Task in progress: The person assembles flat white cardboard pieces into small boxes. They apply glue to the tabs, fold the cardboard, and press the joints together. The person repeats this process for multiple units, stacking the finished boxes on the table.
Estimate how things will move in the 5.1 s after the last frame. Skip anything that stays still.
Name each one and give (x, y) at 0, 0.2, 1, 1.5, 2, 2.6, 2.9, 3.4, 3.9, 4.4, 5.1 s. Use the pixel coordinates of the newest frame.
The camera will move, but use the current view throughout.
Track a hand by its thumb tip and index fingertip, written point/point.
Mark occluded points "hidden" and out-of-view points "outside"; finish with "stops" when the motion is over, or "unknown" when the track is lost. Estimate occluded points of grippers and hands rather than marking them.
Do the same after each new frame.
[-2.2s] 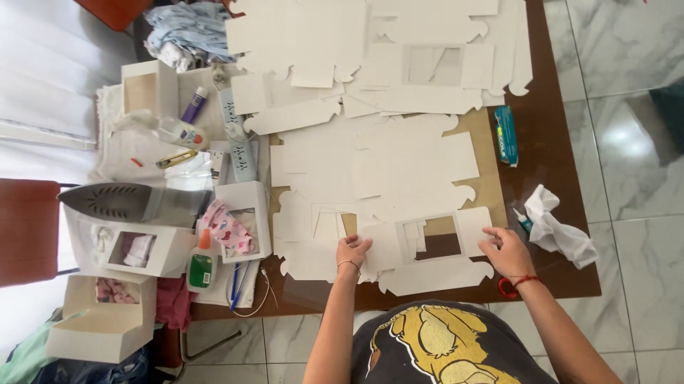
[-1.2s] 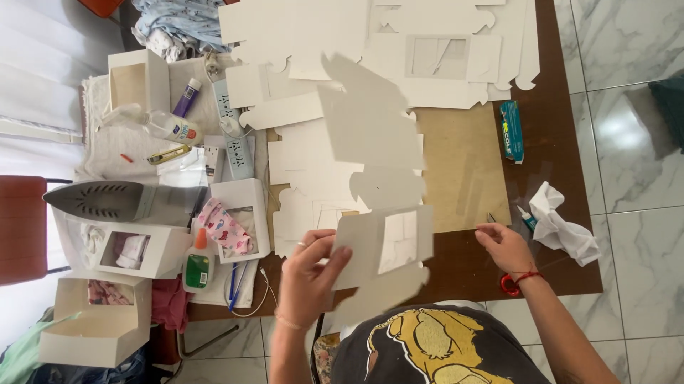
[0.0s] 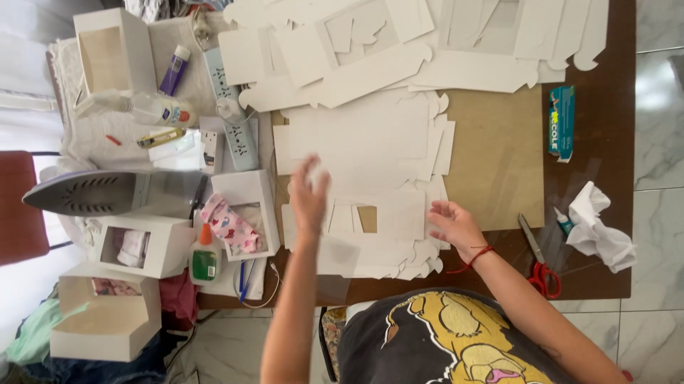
white cardboard box blank with clear film window: (344, 16) (344, 16) (344, 16) (344, 16) (344, 16) (344, 16) (344, 16) (344, 16) outside (343, 9) (414, 165)
white cardboard box blank with open window cutout: (358, 178) (353, 183) (433, 241) (433, 233) (477, 294) (433, 223) (438, 219) (429, 209) (499, 184) stops
left hand: (328, 173)/(313, 156) (362, 277)/(331, 245) (355, 296)/(333, 255) (427, 314)/(444, 282) (386, 317)/(387, 312) (355, 268)/(348, 260) (359, 272)/(351, 261) (345, 226)/(335, 219) (333, 98)/(328, 107) (344, 135)/(339, 140) (359, 257)/(366, 246)
right hand: (427, 214)/(434, 203) (416, 225)/(427, 211) (519, 271)/(516, 258) (532, 255)/(529, 237) (497, 261)/(471, 243) (485, 255)/(481, 230) (488, 250)/(492, 232) (485, 243)/(492, 226) (496, 242)/(501, 227) (470, 207)/(463, 202) (480, 205)/(477, 193)

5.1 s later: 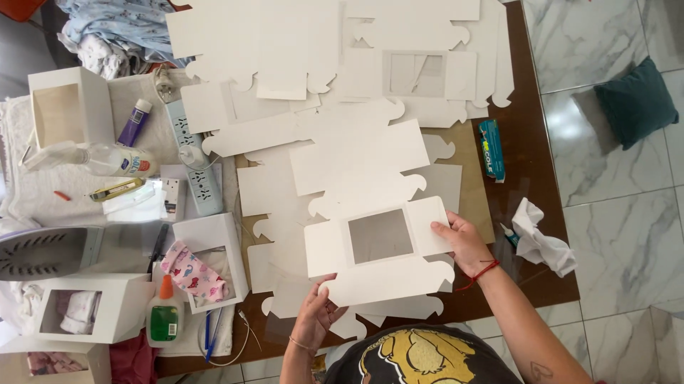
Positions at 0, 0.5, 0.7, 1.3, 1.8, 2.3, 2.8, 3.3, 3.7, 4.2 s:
white cardboard box blank with clear film window: (369, 192) (381, 208) (377, 215) (377, 221) (376, 224) (375, 210) (238, 73) stops
left hand: (328, 289)/(335, 278) (338, 290)/(336, 282) (339, 293)/(337, 287) (342, 300)/(340, 290) (343, 298)/(334, 283) (332, 289)/(331, 273) (231, 159)/(217, 153) (335, 235)/(329, 216) (363, 301)/(358, 277) (353, 311)/(349, 291)
right hand: (433, 225)/(430, 216) (445, 237)/(436, 228) (445, 240)/(437, 231) (466, 236)/(454, 233) (463, 239)/(466, 230) (464, 247)/(474, 234) (465, 251)/(472, 237) (475, 250)/(465, 243) (501, 257)/(509, 233) (526, 253)/(519, 247)

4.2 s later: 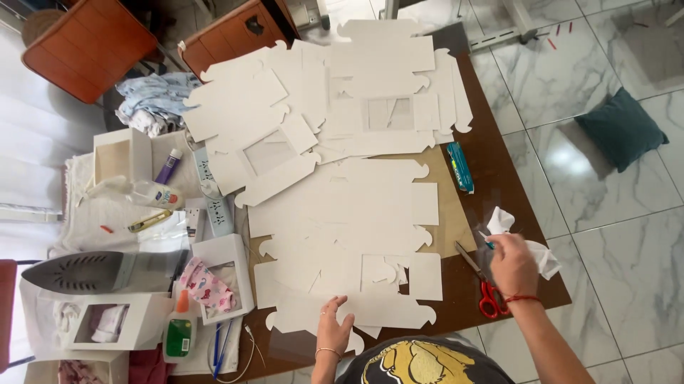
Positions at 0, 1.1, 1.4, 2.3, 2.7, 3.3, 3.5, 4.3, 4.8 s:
white cardboard box blank with open window cutout: (385, 237) (385, 235) (386, 236) (386, 237) (386, 236) (392, 234) (396, 234) (360, 243) (295, 281)
left hand: (350, 316)/(346, 299) (345, 310)/(339, 295) (345, 309)/(340, 295) (345, 310)/(340, 295) (345, 311)/(339, 295) (338, 309)/(333, 294) (341, 311)/(336, 294) (339, 290)/(340, 281) (336, 251)/(348, 251)
right hand: (497, 246)/(489, 241) (440, 283)/(441, 274) (439, 283)/(441, 274) (439, 283)/(441, 274) (440, 283)/(443, 273) (444, 283)/(441, 278) (454, 279)/(452, 270) (389, 309)/(385, 291) (352, 375)/(340, 361)

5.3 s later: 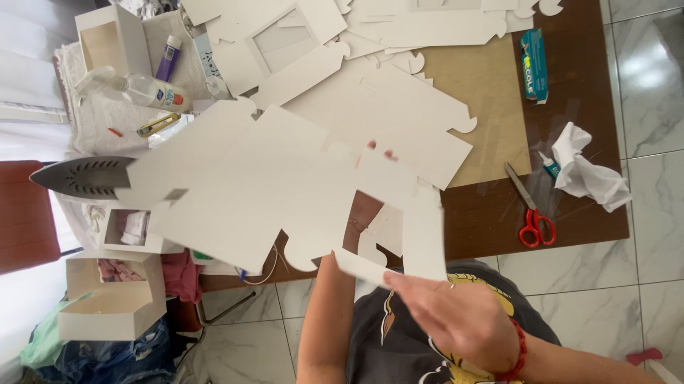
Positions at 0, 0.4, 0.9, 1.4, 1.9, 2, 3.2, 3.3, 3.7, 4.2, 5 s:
white cardboard box blank with clear film window: (267, 17) (267, 17) (267, 17) (267, 17) (267, 17) (267, 17) (267, 17) (267, 17) (267, 17) (267, 17) (174, 11)
white cardboard box blank with open window cutout: (315, 197) (408, 158) (421, 154) stops
clear plastic film sheet: hidden hidden (333, 166) (320, 218) (322, 224) stops
left hand: (353, 165)/(361, 174) (348, 194)/(348, 196) (361, 176)/(354, 160) (334, 222)/(326, 210) (357, 227)/(355, 220) (362, 224)/(365, 219) (362, 242)/(365, 234) (367, 244)/(368, 232) (365, 247)/(366, 235) (344, 244)/(342, 232) (225, 195)/(222, 183)
right hand: (410, 304)/(398, 282) (511, 184)/(515, 169) (489, 204)/(497, 193) (493, 203)/(497, 187) (505, 203)/(503, 192) (505, 205)/(502, 194) (447, 223)/(446, 194) (445, 231)/(446, 201) (448, 227)/(447, 202) (421, 232)/(414, 207) (238, 95)/(211, 57)

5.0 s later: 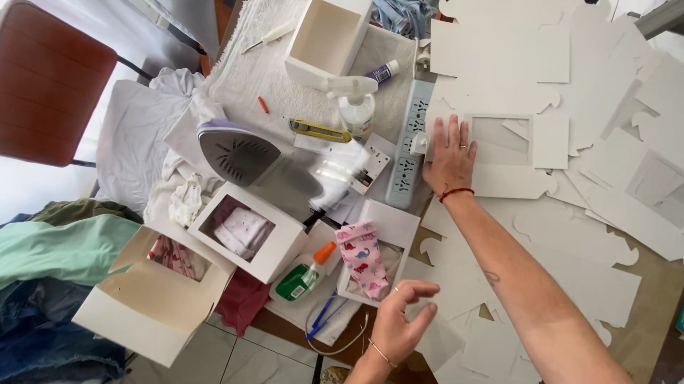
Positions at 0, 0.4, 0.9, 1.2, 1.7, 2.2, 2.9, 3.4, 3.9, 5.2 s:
white cardboard box blank with clear film window: (500, 94) (519, 90) (509, 96) (519, 96) (527, 222) stops
small white eraser-like piece: hidden hidden hidden hidden (493, 298) (539, 350) (524, 374) (530, 359) (526, 381) hidden
left hand: (432, 307)/(436, 292) (452, 259)/(460, 246) (428, 108)/(429, 111) (429, 113)/(435, 111) (485, 304)/(492, 296) outside/(530, 331) outside/(526, 328) outside/(525, 327) outside/(525, 329) outside/(527, 328)
right hand: (430, 164)/(439, 120) (483, 141)/(485, 120) (472, 159)/(475, 134) (469, 159)/(480, 133) (495, 303)/(494, 287) (539, 353)/(540, 348) (520, 380)/outside (525, 360)/(530, 373) outside (520, 383)/outside

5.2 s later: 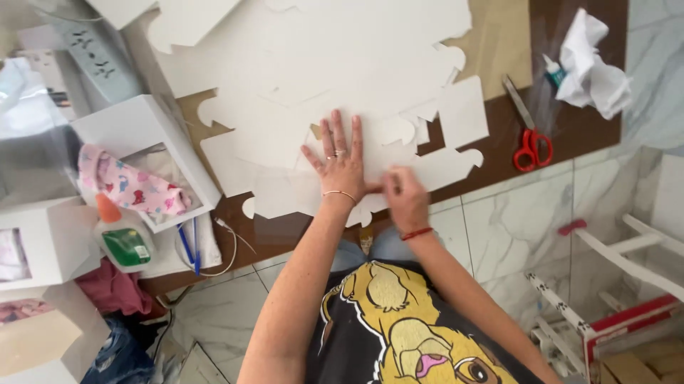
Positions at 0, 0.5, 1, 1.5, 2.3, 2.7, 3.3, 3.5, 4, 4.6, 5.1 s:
small white eraser-like piece: hidden (425, 159) (436, 116) (435, 92) (437, 110) (437, 136) (367, 124) (399, 106) (359, 120) (417, 99) (414, 100)
right hand: (386, 175)/(389, 176) (425, 162)/(428, 167) (432, 124)/(437, 122) (433, 96)/(440, 95) (432, 117)/(442, 124) (437, 139)/(442, 141) (361, 129)/(365, 130) (400, 111)/(405, 113) (356, 125)/(361, 128) (421, 103)/(423, 106) (415, 107)/(418, 106)

